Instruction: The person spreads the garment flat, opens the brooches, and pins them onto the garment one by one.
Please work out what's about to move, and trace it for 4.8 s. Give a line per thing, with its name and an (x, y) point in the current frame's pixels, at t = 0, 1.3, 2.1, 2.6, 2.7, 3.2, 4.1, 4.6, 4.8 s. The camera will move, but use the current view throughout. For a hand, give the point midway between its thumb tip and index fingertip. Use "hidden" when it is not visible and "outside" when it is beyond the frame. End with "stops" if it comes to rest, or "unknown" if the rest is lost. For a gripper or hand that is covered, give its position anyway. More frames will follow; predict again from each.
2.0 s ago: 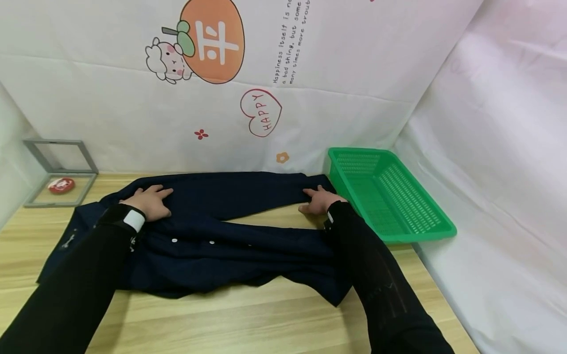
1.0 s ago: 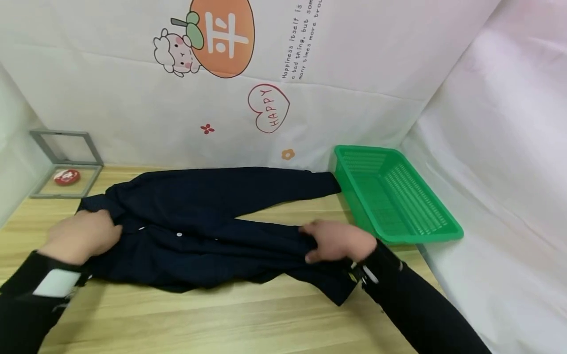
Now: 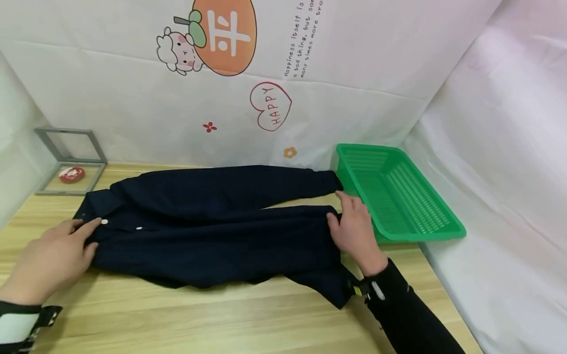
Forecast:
navy button-up shirt: (207, 228) (207, 227) (203, 253) (204, 244) (204, 255) stops
left hand: (102, 236) (148, 251) (140, 310) (139, 318) (132, 352) (159, 330) (183, 294) stops
right hand: (338, 207) (363, 243) (389, 281) (399, 311) (390, 337) (358, 338) (326, 267) (349, 256) (345, 288)

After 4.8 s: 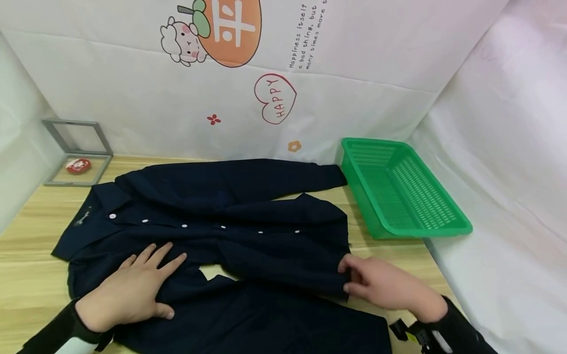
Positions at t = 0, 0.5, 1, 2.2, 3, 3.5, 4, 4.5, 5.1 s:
left hand: (190, 285) (192, 275) (181, 267) (150, 250) (177, 243) (175, 267) (180, 288) (178, 305) (211, 207)
right hand: (348, 283) (354, 330) (343, 298) (338, 267) (349, 223) (350, 284) (342, 315) (340, 300) (312, 199)

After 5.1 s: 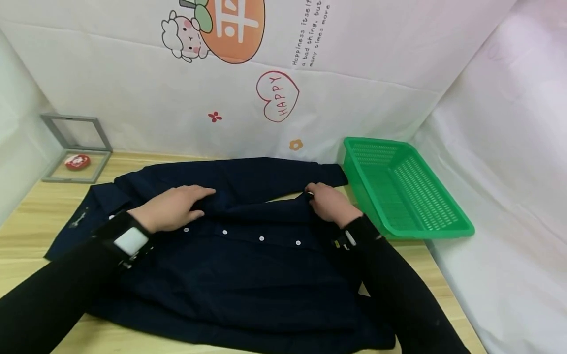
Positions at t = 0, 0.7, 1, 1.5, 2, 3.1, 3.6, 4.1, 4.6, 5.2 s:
left hand: (212, 205) (208, 168) (213, 199) (181, 204) (128, 228) (157, 285) (152, 242) (190, 249) (174, 239) (196, 239)
right hand: (313, 199) (329, 164) (305, 193) (303, 198) (303, 198) (323, 314) (339, 241) (346, 231) (342, 239) (311, 303)

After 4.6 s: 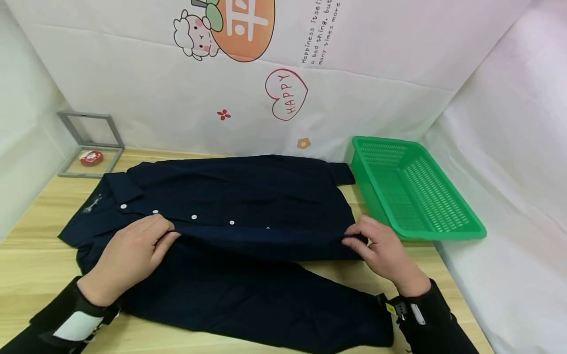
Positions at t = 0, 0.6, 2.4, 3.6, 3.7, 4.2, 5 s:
navy button-up shirt: (218, 244) (219, 244) (222, 231) stops
left hand: (184, 234) (204, 234) unknown
right hand: (349, 238) (316, 300) (318, 341) (337, 289) (333, 257) (320, 191) (345, 190)

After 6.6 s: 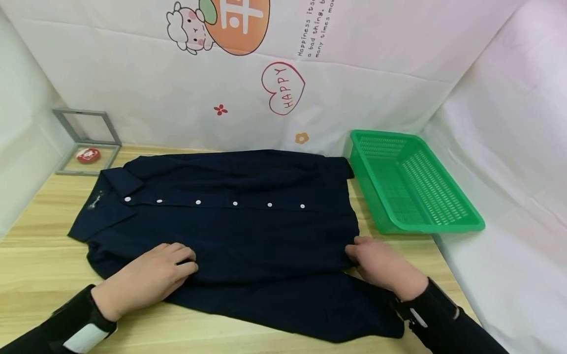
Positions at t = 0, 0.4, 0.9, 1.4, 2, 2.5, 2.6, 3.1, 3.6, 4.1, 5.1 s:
left hand: (198, 276) (198, 284) (205, 275) (212, 279) (210, 281) (211, 283) (211, 283) (204, 270) (103, 259) (93, 261) (139, 222)
right hand: (365, 261) (365, 283) (352, 281) (354, 240) (355, 250) (345, 263) (345, 264) (348, 268) (352, 265) (342, 292) (340, 281)

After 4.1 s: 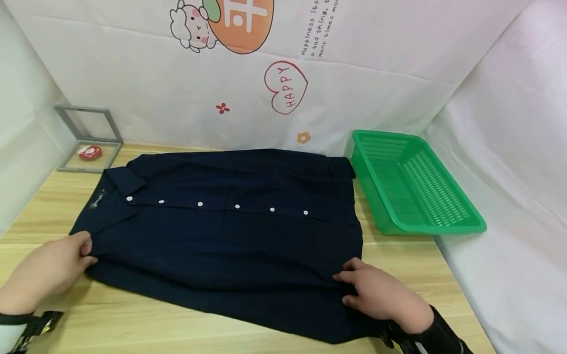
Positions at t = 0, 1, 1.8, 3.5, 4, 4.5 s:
left hand: (94, 258) (141, 220) (192, 172) unknown
right hand: (343, 292) (341, 282) (324, 187) (315, 166) (332, 163) (321, 162)

